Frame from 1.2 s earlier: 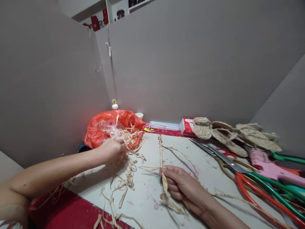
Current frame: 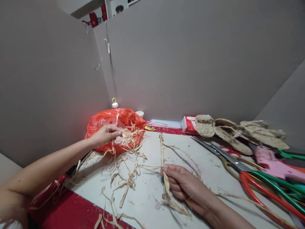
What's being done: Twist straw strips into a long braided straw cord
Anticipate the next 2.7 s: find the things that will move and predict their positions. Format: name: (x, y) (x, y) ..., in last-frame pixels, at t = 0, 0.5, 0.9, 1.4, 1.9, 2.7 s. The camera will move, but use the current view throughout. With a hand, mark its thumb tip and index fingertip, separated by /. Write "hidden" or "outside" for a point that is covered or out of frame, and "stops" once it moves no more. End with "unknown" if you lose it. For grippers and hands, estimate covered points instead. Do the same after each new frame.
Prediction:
loose straw strip: (113, 148) (117, 153) (127, 162) (125, 192) (133, 193) hidden
left hand: (122, 134)/(121, 138) (124, 135)/(121, 141) (130, 145)/(130, 148) (145, 175)/(140, 181) (149, 181)/(144, 185) unknown

